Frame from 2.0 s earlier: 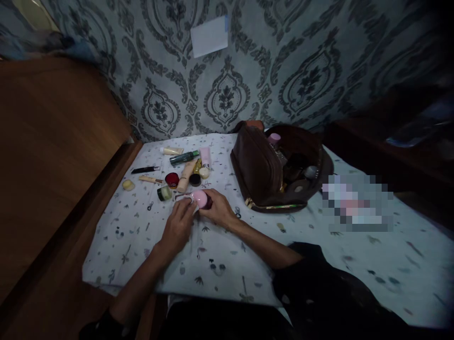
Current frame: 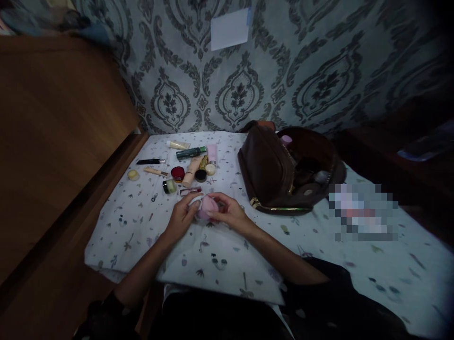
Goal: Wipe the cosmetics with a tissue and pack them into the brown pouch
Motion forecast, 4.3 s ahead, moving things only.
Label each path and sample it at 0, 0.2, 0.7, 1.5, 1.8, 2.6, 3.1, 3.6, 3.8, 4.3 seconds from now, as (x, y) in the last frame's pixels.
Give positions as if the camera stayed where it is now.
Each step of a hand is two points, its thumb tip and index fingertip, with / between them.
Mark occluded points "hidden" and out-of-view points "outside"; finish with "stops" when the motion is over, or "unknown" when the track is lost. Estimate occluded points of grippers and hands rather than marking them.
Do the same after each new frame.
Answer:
pink round jar: (208, 208) (208, 209) (215, 206) (218, 204) (217, 202) (218, 201) (210, 197) (216, 195) (219, 196) (220, 194)
white tissue: (196, 202) (196, 204) (208, 201) (210, 203) (204, 202) (205, 201) (196, 199) (204, 204) (207, 207) (207, 209)
left hand: (199, 202)/(204, 195) (198, 204)/(203, 196) (208, 205)/(212, 200) (209, 207)/(215, 198) (206, 204)/(210, 195) (207, 206)/(209, 191) (202, 201)/(200, 186) unknown
right hand: (205, 215)/(206, 197) (206, 212)/(206, 197) (211, 213)/(207, 197) (212, 213)/(211, 197) (211, 207)/(214, 197) (216, 200)/(216, 193) (219, 195)/(214, 192) (216, 199)/(217, 184) (216, 200)/(219, 185) (214, 202)/(215, 185)

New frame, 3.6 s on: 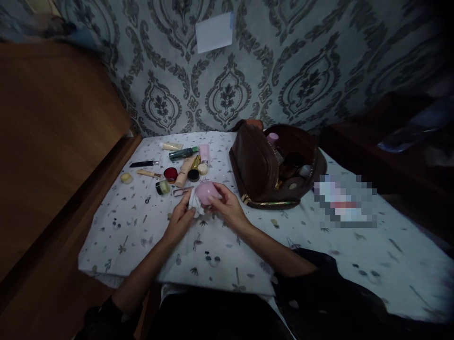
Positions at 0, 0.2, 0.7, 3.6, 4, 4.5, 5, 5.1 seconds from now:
pink round jar: (206, 194) (210, 194) (210, 192) hidden (272, 146) stops
white tissue: (195, 203) (198, 205) (198, 207) (209, 214) (191, 204) (154, 178) (163, 177) (165, 176)
right hand: (207, 196)/(208, 183) (207, 198)/(210, 183) (205, 200)/(206, 184) (289, 127)/(281, 137) (211, 206)/(207, 208) (181, 184)/(181, 177) (170, 181)/(168, 172) (172, 180)/(167, 171)

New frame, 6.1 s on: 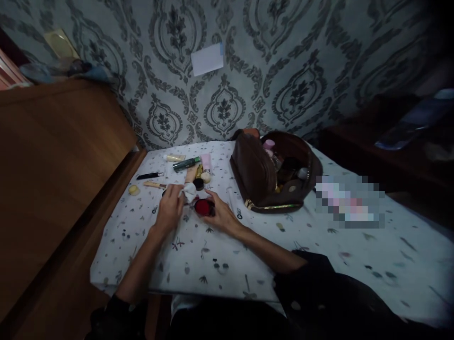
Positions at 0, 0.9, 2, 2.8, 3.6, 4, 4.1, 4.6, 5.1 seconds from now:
red jar with gold lid: (204, 207) (207, 210) (205, 212) (202, 214) (199, 218) (197, 215) (197, 214) (198, 210) (201, 211)
white tissue: (189, 193) (202, 204) (198, 218) (190, 217) (187, 220) (187, 223) stops
left hand: (182, 194)/(187, 188) (194, 204)/(205, 199) (194, 222)/(200, 214) (186, 220)/(193, 209) (191, 208)/(196, 209) (191, 207)/(193, 204) (191, 205)/(192, 204) (196, 208)/(196, 204) (195, 207)/(195, 202)
right hand: (201, 216)/(204, 191) (201, 219)/(201, 200) (205, 219)/(199, 205) (200, 226)/(199, 207) (201, 229)/(198, 211) (198, 226)/(198, 209) (198, 223)/(198, 208) (202, 217)/(199, 204) (198, 222)/(199, 203)

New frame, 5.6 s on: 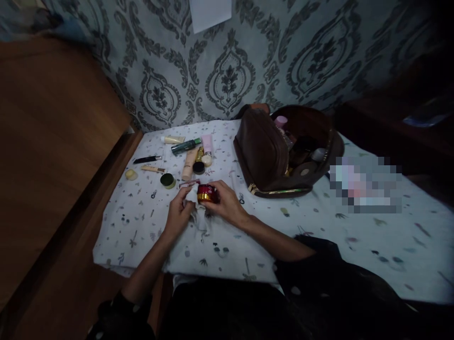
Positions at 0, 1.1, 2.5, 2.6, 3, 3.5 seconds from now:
white tissue: (195, 203) (194, 198) (189, 206) (186, 206) (186, 200) (189, 201)
right hand: (202, 201)/(204, 187) (209, 184)/(203, 176) (199, 209)/(198, 190) (198, 211)/(197, 192) (198, 206)/(200, 192) (201, 209)/(195, 190)

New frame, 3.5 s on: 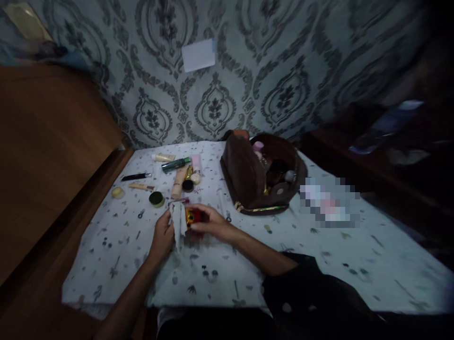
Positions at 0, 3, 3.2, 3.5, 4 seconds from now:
red jar with gold lid: (194, 217) (265, 165) stops
white tissue: (178, 220) (190, 226) (188, 225) (179, 223) (155, 216)
left hand: (180, 218)/(184, 210) (182, 219)/(182, 217) (185, 218)/(184, 216) (181, 214)/(176, 212) (144, 197)/(143, 194)
right hand: (190, 228)/(184, 209) (276, 157)/(269, 157) (249, 200)/(246, 208) (213, 218)/(206, 222) (198, 207)/(192, 207)

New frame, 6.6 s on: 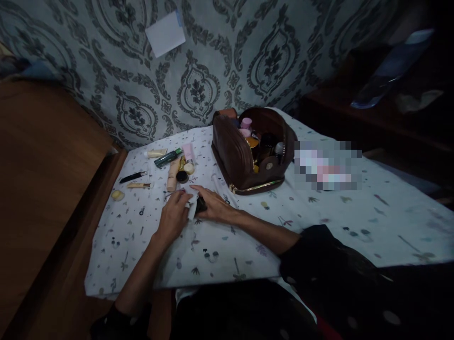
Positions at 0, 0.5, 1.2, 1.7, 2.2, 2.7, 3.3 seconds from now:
white tissue: (192, 206) (187, 213) (190, 219) (192, 216) (185, 206) (183, 212) (176, 204)
left hand: (183, 207)/(194, 196) (182, 211)/(185, 204) (183, 220)/(189, 210) (179, 219)/(190, 203) (183, 204)/(187, 197) (187, 218)/(189, 215) (182, 211)/(183, 202)
right hand: (193, 216)/(188, 188) (194, 217)/(191, 203) (196, 209)/(195, 198) (197, 214)/(190, 202) (192, 216)/(190, 201) (190, 212)/(194, 196) (189, 203)/(186, 196)

